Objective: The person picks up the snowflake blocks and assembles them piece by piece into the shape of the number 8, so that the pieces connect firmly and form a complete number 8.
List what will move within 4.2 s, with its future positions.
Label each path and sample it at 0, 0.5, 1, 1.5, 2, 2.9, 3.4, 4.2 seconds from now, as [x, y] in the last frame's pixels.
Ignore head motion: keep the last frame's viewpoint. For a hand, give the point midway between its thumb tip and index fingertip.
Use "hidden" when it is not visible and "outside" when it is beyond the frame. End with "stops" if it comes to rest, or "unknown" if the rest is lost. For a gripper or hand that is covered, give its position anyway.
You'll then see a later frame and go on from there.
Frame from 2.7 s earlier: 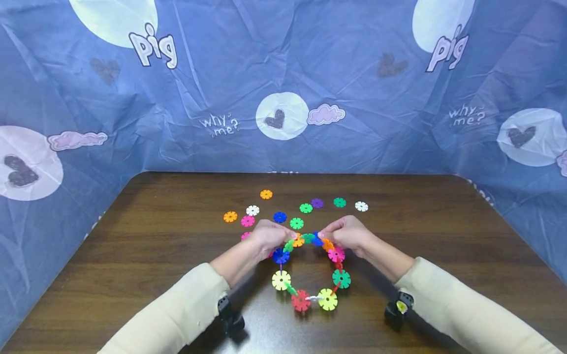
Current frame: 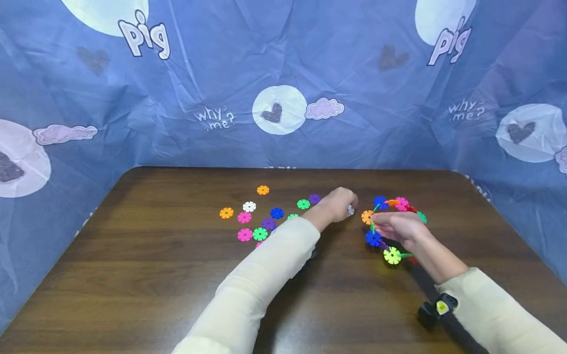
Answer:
multicolored snowflake block ring: [394, 230] [379, 232] [368, 234] [365, 236] [364, 238] [380, 230] [378, 232] [362, 234]
white snowflake block: [351, 209] [338, 213] [335, 219] [335, 221] [339, 225] [351, 211] [350, 212] [333, 218]
teal snowflake block: [338, 199] [338, 199] [338, 199] [338, 199] [338, 199] [336, 204] [335, 207] [321, 208]
left hand: [345, 209] [334, 209] [331, 215] [332, 218] [335, 223] [334, 202] [330, 203] [317, 203]
right hand: [364, 216] [351, 220] [341, 224] [338, 226] [339, 230] [354, 221] [351, 222] [337, 225]

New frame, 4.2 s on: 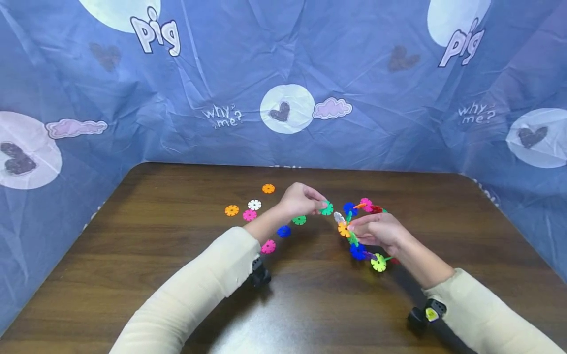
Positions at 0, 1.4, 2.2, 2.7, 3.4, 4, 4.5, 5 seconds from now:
multicolored snowflake block ring: [368, 235] [361, 255] [357, 274] [361, 271] [360, 271] [356, 271] [355, 272] [351, 272]
white snowflake block: [339, 218] [333, 233] [330, 238] [337, 231] [337, 234] [334, 233] stops
teal snowflake block: [327, 208] [328, 222] [329, 227] [337, 223] [335, 224] [333, 224] stops
purple snowflake block: hidden [321, 199] [321, 199] [321, 199] [328, 202] [322, 212] [324, 218] [326, 218]
left hand: [323, 203] [322, 219] [324, 221] [315, 189] [324, 202] [316, 210] [320, 215] [322, 214]
right hand: [342, 226] [338, 238] [328, 225] [334, 220] [334, 222] [329, 222] stops

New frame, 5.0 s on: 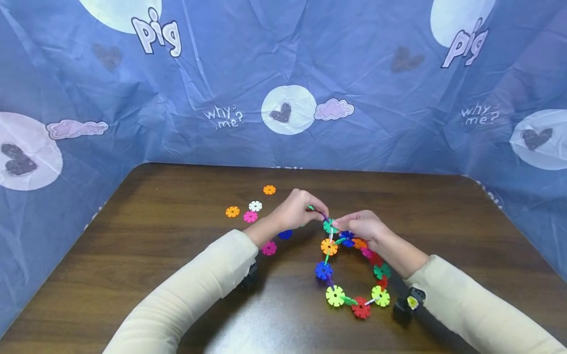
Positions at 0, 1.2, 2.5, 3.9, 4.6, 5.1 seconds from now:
multicolored snowflake block ring: [353, 274] [354, 273] [359, 279] [352, 284] stops
white snowflake block: [331, 236] [336, 235] [334, 240] [338, 244] stops
teal snowflake block: [330, 226] [338, 226] [332, 231] [342, 235] stops
purple snowflake block: [328, 219] [333, 216] [326, 223] [340, 225] stops
green snowflake block: hidden [313, 206] [317, 216] [333, 215] stops
green snowflake block: [301, 222] [301, 222] [301, 222] [301, 222] [303, 221] [319, 215]
left hand: [323, 216] [310, 205] [315, 213] [314, 210] [300, 219] [316, 213]

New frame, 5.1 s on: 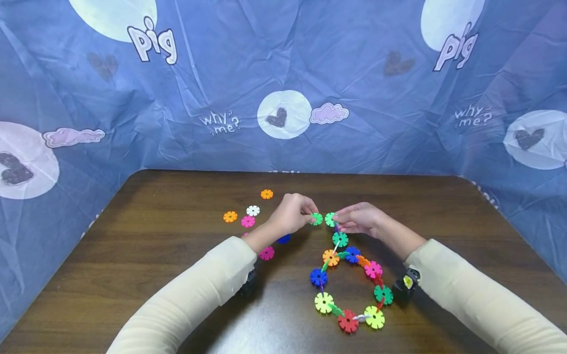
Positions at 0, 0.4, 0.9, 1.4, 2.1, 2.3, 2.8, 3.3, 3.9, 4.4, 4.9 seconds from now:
multicolored snowflake block ring: [351, 289] [351, 290] [352, 293] [355, 289] [356, 288] [347, 288] [310, 293] [296, 296] [296, 297] stops
white snowflake block: [336, 249] [335, 249] [337, 250] [339, 249] [341, 249] [338, 247] [314, 252] [304, 254] stops
teal snowflake block: [340, 240] [340, 240] [341, 242] [343, 240] [346, 240] [344, 239] [323, 247] [314, 249] stops
purple snowflake block: [338, 230] [337, 231] [337, 231] [339, 228] [342, 229] [341, 228] [324, 236] [315, 239] stops
green snowflake block: [331, 219] [330, 221] [331, 221] [332, 219] [336, 220] [337, 220] [323, 227] [316, 230] stops
green snowflake block: [316, 218] [320, 216] [324, 216] [325, 213] [328, 214] [329, 214] [316, 219] [309, 221] stops
pink snowflake block: [267, 254] [267, 254] [267, 254] [267, 254] [267, 254] [267, 254] [267, 253] [268, 253] [271, 246] [288, 216] [297, 216]
left hand: [313, 216] [315, 213] [319, 213] [320, 210] [319, 268] [312, 263] [283, 261] [266, 249] [269, 243] [286, 213] [296, 214]
right hand: [327, 217] [326, 217] [326, 219] [328, 216] [331, 215] [331, 215] [320, 222] [312, 225] stops

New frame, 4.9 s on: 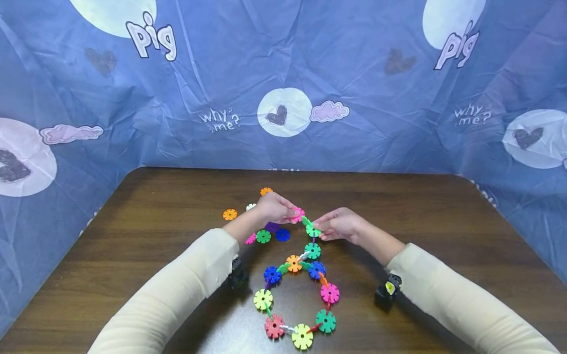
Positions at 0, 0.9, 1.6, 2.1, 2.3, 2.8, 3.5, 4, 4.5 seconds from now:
multicolored snowflake block ring: [297, 299] [299, 286] [299, 295] [301, 292] [300, 293] [300, 296] stops
green snowflake block: [314, 229] [313, 220] [320, 229] stops
green snowflake block: [307, 221] [307, 211] [314, 220] stops
pink snowflake block: [298, 214] [301, 204] [307, 213] stops
blue snowflake block: [283, 235] [283, 235] [283, 235] [283, 235] [284, 234] [292, 220] [298, 212] [301, 213] [304, 211]
left hand: [296, 212] [297, 201] [301, 210] [283, 230] [282, 230] [288, 219] [294, 209] [297, 211] [300, 208]
right hand: [310, 224] [309, 215] stops

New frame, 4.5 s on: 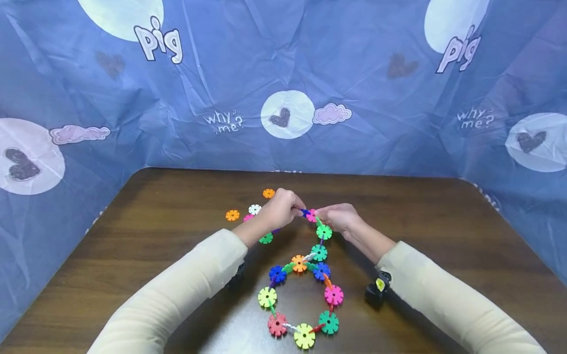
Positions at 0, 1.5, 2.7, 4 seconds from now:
multicolored snowflake block ring: [301, 299] [302, 298] [302, 301] [277, 304]
white snowflake block: [309, 257] [312, 258] [313, 260] [300, 267]
teal snowflake block: [319, 253] [323, 256] [324, 257] [311, 267]
purple snowflake block: [322, 243] [328, 246] [327, 247] [319, 259]
green snowflake block: [324, 232] [330, 236] [329, 236] [324, 250]
green snowflake block: [319, 223] [326, 227] [323, 227] [323, 240]
pink snowflake block: [313, 215] [320, 219] [317, 220] [321, 230]
blue snowflake block: [306, 212] [311, 214] [308, 217] [314, 222]
blue snowflake block: hidden [291, 216] [297, 216] [305, 217]
left hand: [302, 209] [289, 212] [295, 212] [299, 212]

